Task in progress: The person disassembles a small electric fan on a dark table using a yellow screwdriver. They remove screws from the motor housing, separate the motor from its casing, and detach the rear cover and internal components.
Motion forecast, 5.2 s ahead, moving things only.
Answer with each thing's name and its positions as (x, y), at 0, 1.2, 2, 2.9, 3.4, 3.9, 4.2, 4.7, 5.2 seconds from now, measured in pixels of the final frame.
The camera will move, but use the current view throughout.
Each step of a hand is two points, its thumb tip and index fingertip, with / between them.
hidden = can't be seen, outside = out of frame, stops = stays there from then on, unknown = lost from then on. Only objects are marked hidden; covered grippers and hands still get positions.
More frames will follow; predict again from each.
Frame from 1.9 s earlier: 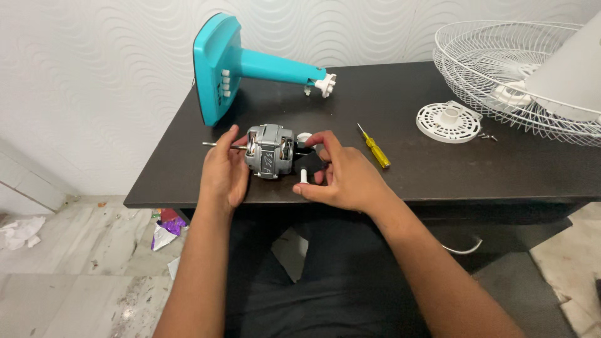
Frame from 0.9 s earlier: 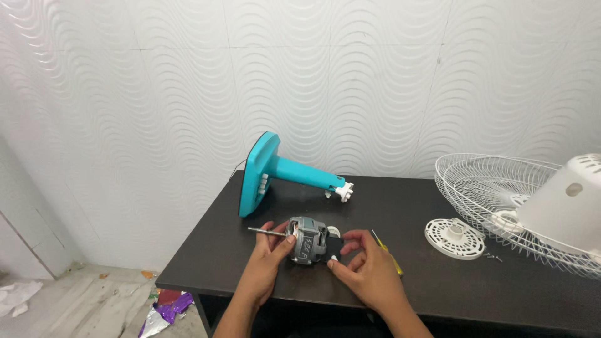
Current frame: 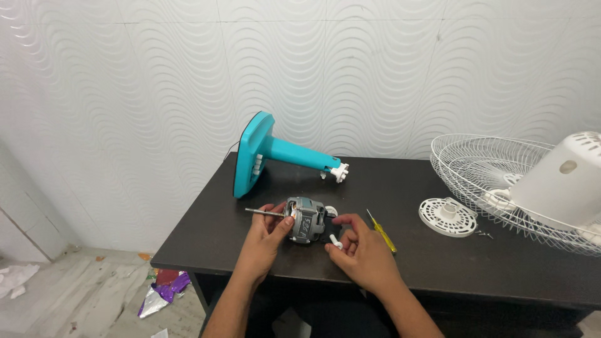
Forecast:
grey metal fan motor: (306, 221) (295, 220) (300, 213) (297, 208) (299, 207) (296, 206) (298, 206) (296, 205) (295, 201)
yellow screwdriver: (382, 233) (382, 233) (378, 233) (341, 238) (325, 238) (318, 240) (321, 241) (319, 241) (319, 236)
white oscillation pin with black cover plate: (333, 238) (419, 233) (396, 221) stops
small white plastic wheel: (330, 212) (328, 217) (328, 216) (287, 233) (282, 228) (280, 228) (283, 228) (282, 226) (286, 220)
left hand: (289, 218)/(272, 204) (274, 218)/(253, 210) (305, 230)/(280, 196) (288, 226)/(270, 201) (271, 229)/(275, 204) (273, 225)/(272, 204) (274, 226)/(274, 205) (281, 227)/(272, 203) (281, 227)/(271, 203)
right hand: (329, 250)/(335, 227) (418, 242)/(431, 241) (375, 240)/(380, 232) (347, 233)/(336, 241) (320, 234)/(319, 230) (311, 239)/(312, 234) (312, 240)/(313, 234) (310, 240)/(312, 235) (313, 233)/(309, 226)

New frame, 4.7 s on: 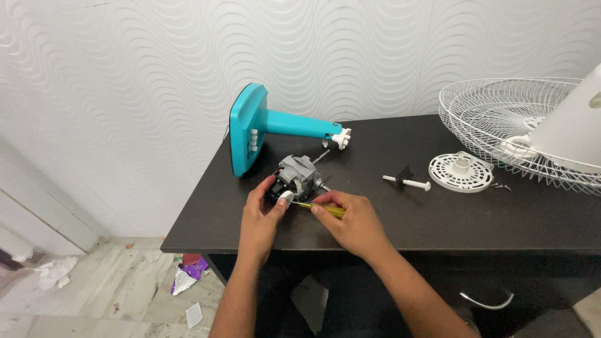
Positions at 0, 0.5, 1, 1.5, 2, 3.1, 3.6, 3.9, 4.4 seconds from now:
yellow screwdriver: (323, 208) (323, 203) (324, 203) (321, 206) (310, 199) (301, 196) (324, 198) stops
right hand: (313, 208)/(316, 203) (316, 201)/(312, 195) (319, 203)/(317, 195) (316, 208)/(315, 197) (320, 211)/(317, 200) (316, 206)/(304, 194) (317, 205)/(323, 197) (327, 193)/(326, 194) (326, 195)/(327, 195)

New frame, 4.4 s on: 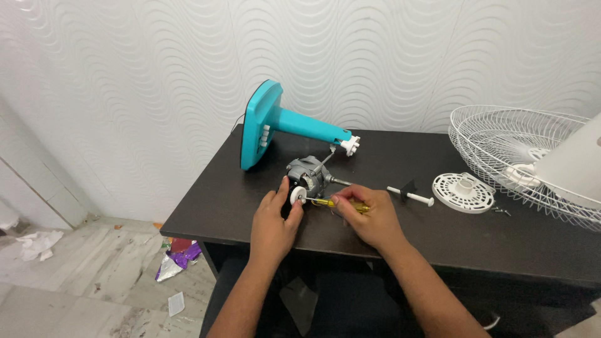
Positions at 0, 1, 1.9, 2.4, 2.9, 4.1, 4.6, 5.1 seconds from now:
yellow screwdriver: (335, 204) (356, 199) (383, 209) stops
small white plastic wheel: (299, 196) (301, 197) (310, 201) (314, 202) stops
left hand: (299, 204)/(284, 178) (302, 203)/(287, 176) (308, 214)/(301, 179) (312, 215)/(307, 180) (313, 216)/(307, 182) stops
right hand: (335, 202)/(335, 203) (366, 174)/(364, 191) (316, 207)/(320, 204) (318, 208)/(326, 201) stops

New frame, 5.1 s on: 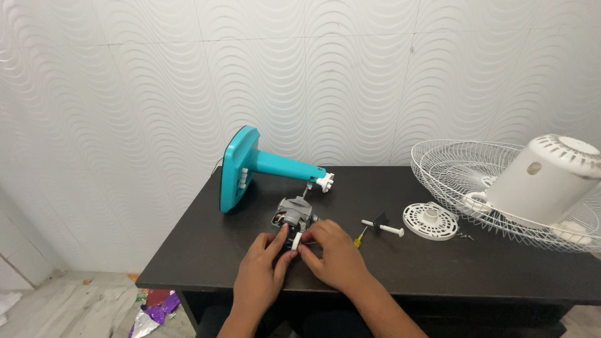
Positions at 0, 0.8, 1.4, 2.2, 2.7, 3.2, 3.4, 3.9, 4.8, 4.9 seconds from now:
small metal screw: hidden hidden hidden hidden (307, 244) (395, 246) (465, 246) (475, 251) (477, 249) (478, 246)
right hand: (301, 249)/(307, 242) (301, 251)/(307, 245) (304, 251)/(311, 244) (304, 251)/(310, 241) (307, 249)/(313, 240) (397, 248)/(400, 243) (466, 248)/(469, 244) (477, 255)/(483, 251) (443, 274)/(467, 254) (440, 270)/(467, 251)

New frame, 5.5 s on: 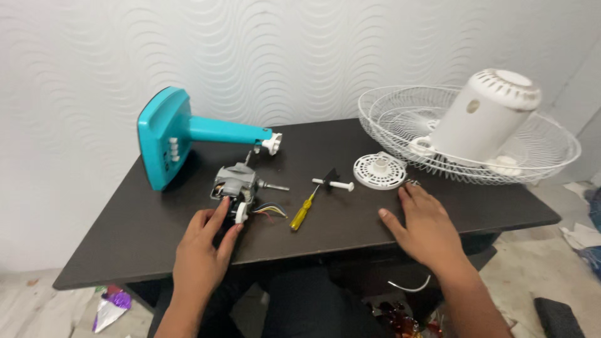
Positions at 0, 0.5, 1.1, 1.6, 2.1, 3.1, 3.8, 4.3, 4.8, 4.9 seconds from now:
small white plastic wheel: (241, 213) (242, 208) (235, 216) (234, 212) (234, 212) (234, 212) (226, 218) (224, 216) (229, 219) (228, 222)
left hand: (238, 227)/(226, 199) (240, 224)/(229, 192) (234, 237)/(223, 195) (253, 305)/(244, 300) (194, 317)/(186, 337) (202, 190)/(210, 203) (216, 199)/(206, 198) (214, 199)/(211, 210) (214, 196)/(213, 207) (214, 196)/(213, 205)
right hand: (382, 210)/(405, 188) (291, 207)/(292, 196) (234, 250)/(226, 233) (235, 249)/(224, 217) (246, 240)/(240, 208) (235, 241)/(232, 221) (226, 213)/(242, 207) (219, 225)/(229, 209) stops

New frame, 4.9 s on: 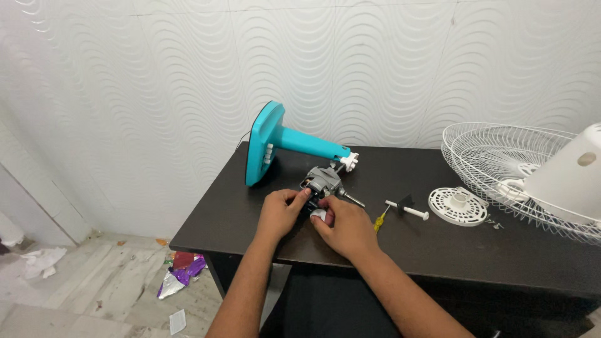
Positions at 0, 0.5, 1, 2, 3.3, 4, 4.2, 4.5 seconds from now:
small white plastic wheel: (318, 215) (315, 223) (309, 224) hidden hidden hidden hidden hidden
right hand: (313, 219)/(321, 205) (324, 221)/(322, 216) (320, 222)/(322, 213) (315, 230)/(318, 223) (401, 182)/(403, 191) (466, 172)/(439, 193) (457, 173)/(437, 196) (442, 178)/(432, 202)

